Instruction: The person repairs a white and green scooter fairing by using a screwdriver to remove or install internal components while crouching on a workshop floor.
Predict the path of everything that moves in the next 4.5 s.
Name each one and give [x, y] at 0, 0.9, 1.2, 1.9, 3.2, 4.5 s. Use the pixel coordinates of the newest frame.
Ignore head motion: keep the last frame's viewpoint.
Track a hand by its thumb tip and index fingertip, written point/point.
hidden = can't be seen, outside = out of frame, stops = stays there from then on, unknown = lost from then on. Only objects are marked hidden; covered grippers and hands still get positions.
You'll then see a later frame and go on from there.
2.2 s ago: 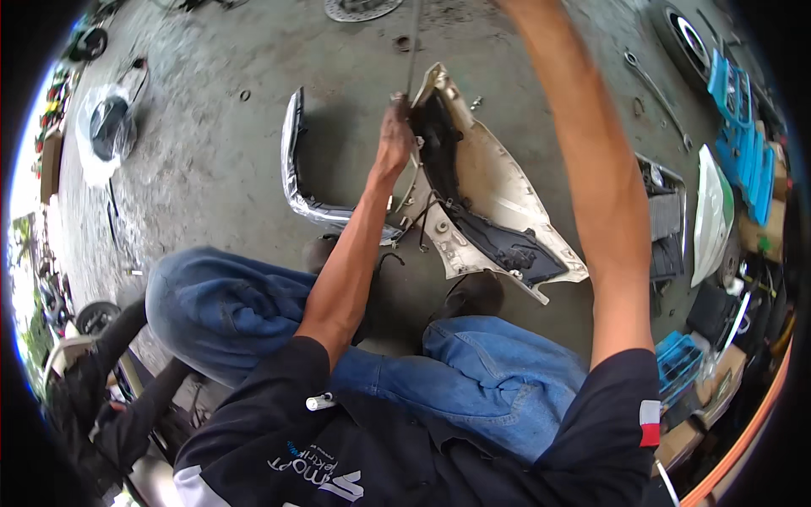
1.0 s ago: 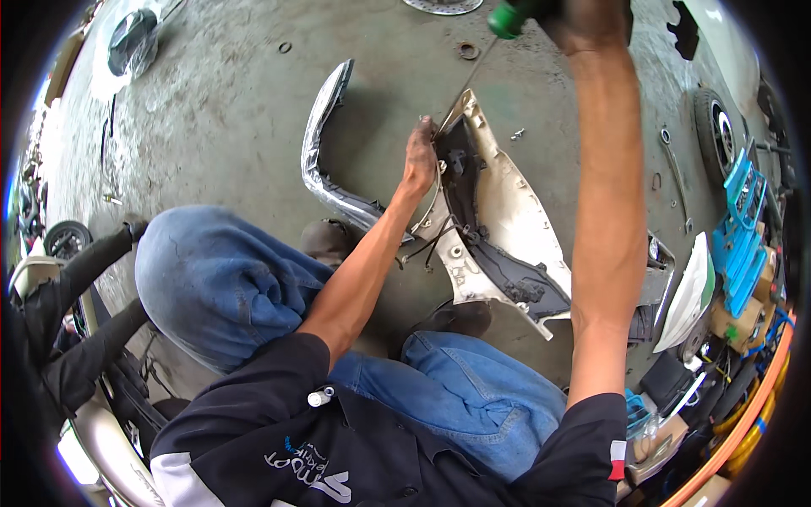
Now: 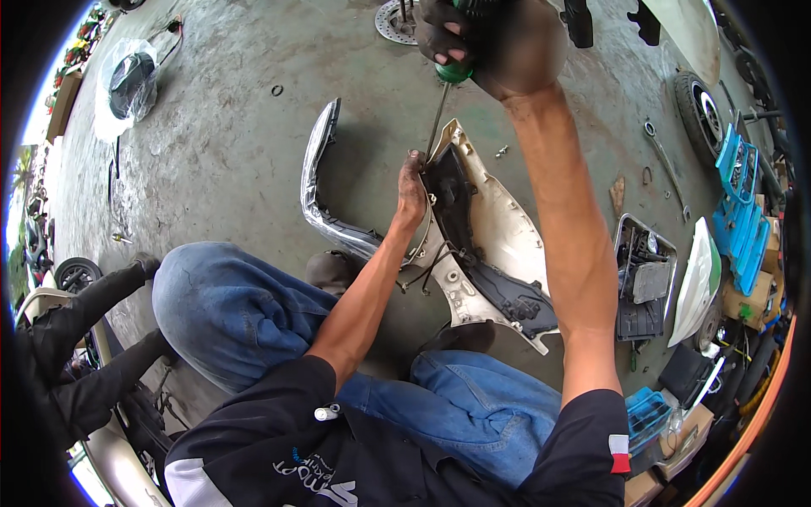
white scooter fairing with light: [476, 241] [489, 247] [483, 248] [494, 247] [494, 255] [501, 259]
long green-handled screwdriver: [447, 86] [533, 110] [557, 114] [539, 119] [543, 115] [551, 106]
left hand: [414, 161]/[430, 162] [472, 159]/[471, 170] [482, 164]/[481, 173] [482, 172]/[483, 168] [471, 165]/[477, 170] [451, 154]/[467, 166]
right hand: outside [605, 87]/[559, 40] [577, 42]/[594, 25] [609, 96]/[582, 80] [582, 42]/outside [573, 108]/[561, 26]

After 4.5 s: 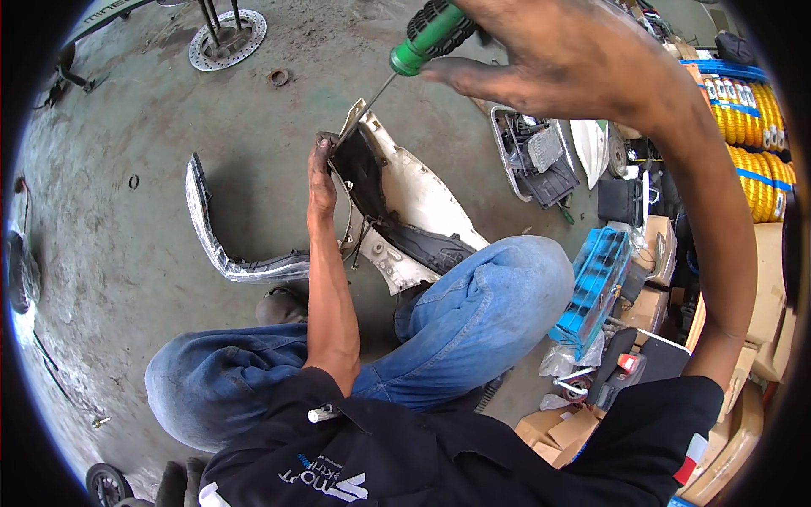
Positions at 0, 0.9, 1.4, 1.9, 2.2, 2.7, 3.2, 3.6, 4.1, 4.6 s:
white scooter fairing with light: [395, 209] [381, 215] [379, 215] [374, 219] [386, 209] [370, 217] [373, 218] [369, 224] [363, 220] [373, 223]
long green-handled screwdriver: [394, 76] [373, 100] [359, 92] [402, 93] [536, 109] [429, 159] [427, 149] stops
left hand: [304, 152]/[321, 153] [298, 153]/[317, 150] [294, 152]/[319, 143] [286, 155]/[312, 148] [299, 149]/[320, 138] [277, 171]/[289, 153] [283, 161]/[299, 144] [278, 160]/[295, 142] [272, 169]/[289, 147] [273, 174]/[291, 159]
right hand: [421, 75]/[387, 9] [445, 98]/[384, 23] [476, 56]/[414, 27] [516, 90]/[491, 55] [609, 141]/[609, 120] [457, 193]/[455, 180] [318, 170]/[316, 163] [310, 175]/[312, 169] [324, 138]/[330, 118] [366, 147]/[375, 140]

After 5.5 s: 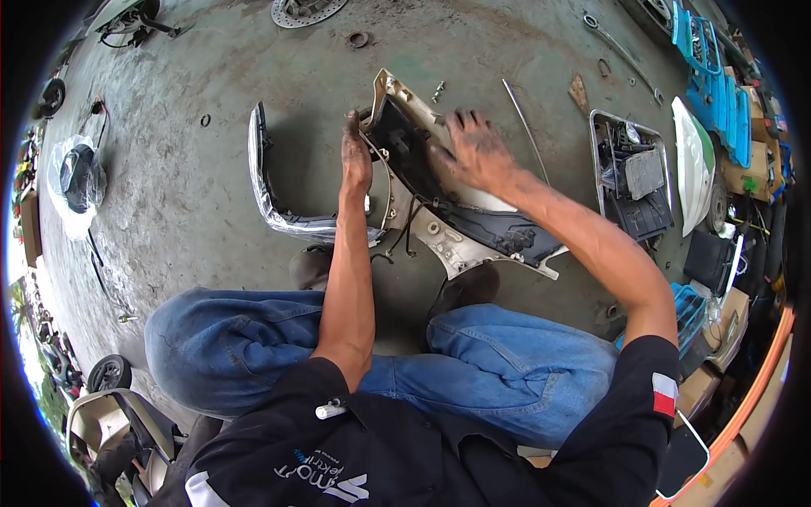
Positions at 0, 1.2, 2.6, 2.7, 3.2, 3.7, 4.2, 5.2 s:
white scooter fairing with light: [441, 190] [408, 147] [402, 155] [401, 156] [405, 156] [417, 152] stops
long green-handled screwdriver: [531, 139] [531, 139] [532, 164] [531, 157] [566, 111] [570, 103] [574, 87] [555, 101]
left hand: [346, 114]/[371, 113] [384, 111]/[344, 94] [386, 145]/[378, 133] [385, 146]/[379, 133] [390, 141]/[382, 133] [398, 139]/[391, 131] [393, 146]/[385, 133] [393, 148]/[392, 134]
right hand: [428, 164]/[447, 129] [438, 127]/[432, 129] [614, 199]/[607, 165] [617, 190]/[608, 156] [665, 120]/[666, 85] [714, 74]/[701, 54] [669, 89]/[663, 56] [632, 119]/[624, 83]

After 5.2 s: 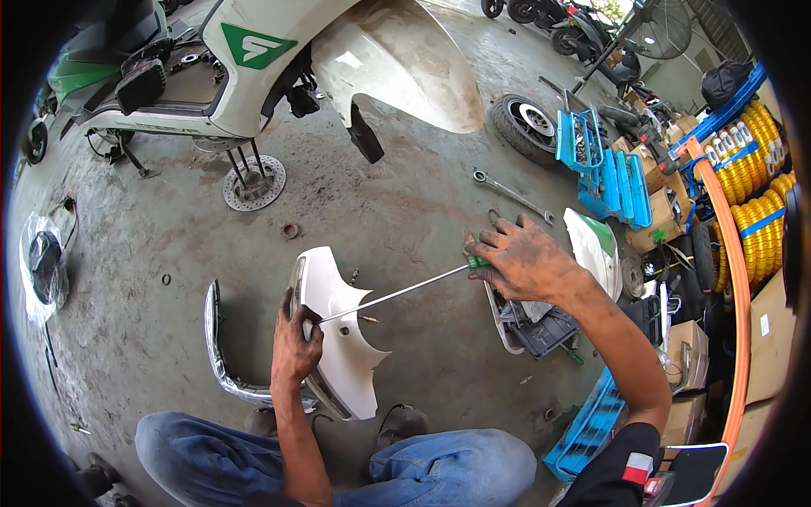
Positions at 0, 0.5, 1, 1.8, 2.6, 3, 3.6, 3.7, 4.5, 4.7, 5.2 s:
long green-handled screwdriver: [431, 280] [436, 278] [436, 282] [431, 280] [431, 277] [432, 281] [413, 299] [412, 300] [397, 371] stops
left hand: [319, 331]/[317, 319] [321, 330]/[319, 318] [322, 330]/[318, 317] [324, 329]/[321, 316] [327, 330]/[324, 316] [328, 329]/[325, 316] [329, 330]/[325, 316] [329, 331]/[324, 317] [355, 336]/[347, 323] [343, 333]/[342, 320] [333, 329]/[319, 296]
right hand: [486, 277]/[477, 252] [487, 280]/[465, 260] [474, 280]/[467, 270] [462, 282]/[451, 272] [452, 275]/[438, 255] [452, 284]/[436, 262] [447, 293]/[424, 276] [447, 295]/[424, 279] [373, 329]/[371, 323] [342, 325]/[335, 321] [387, 276]/[388, 272]

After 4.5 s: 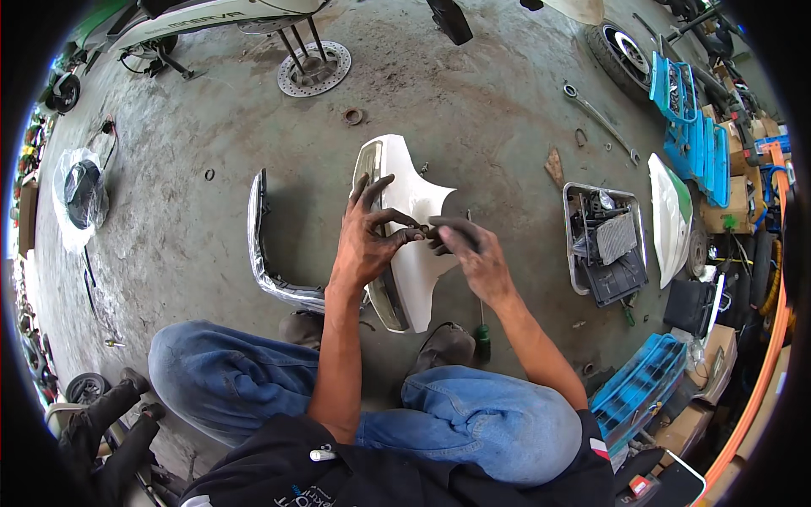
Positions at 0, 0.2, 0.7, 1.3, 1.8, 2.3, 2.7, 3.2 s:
white scooter fairing with light: [403, 238] [404, 237] [404, 234] [405, 233] [413, 236] [422, 244] [408, 255] [410, 262]
left hand: [418, 240]/[412, 222] [405, 234]/[406, 219] [395, 228]/[382, 188] [402, 219]/[391, 187] [442, 217]/[435, 186] [418, 187]/[386, 153] [389, 203]/[367, 206] [416, 224]/[382, 215]
right hand: [442, 234]/[439, 227] [406, 225]/[398, 219] [462, 175]/[463, 171] [413, 155]/[416, 170] [422, 162]/[422, 178] [424, 173]/[422, 180] [431, 168]/[421, 184] [452, 182]/[431, 196]

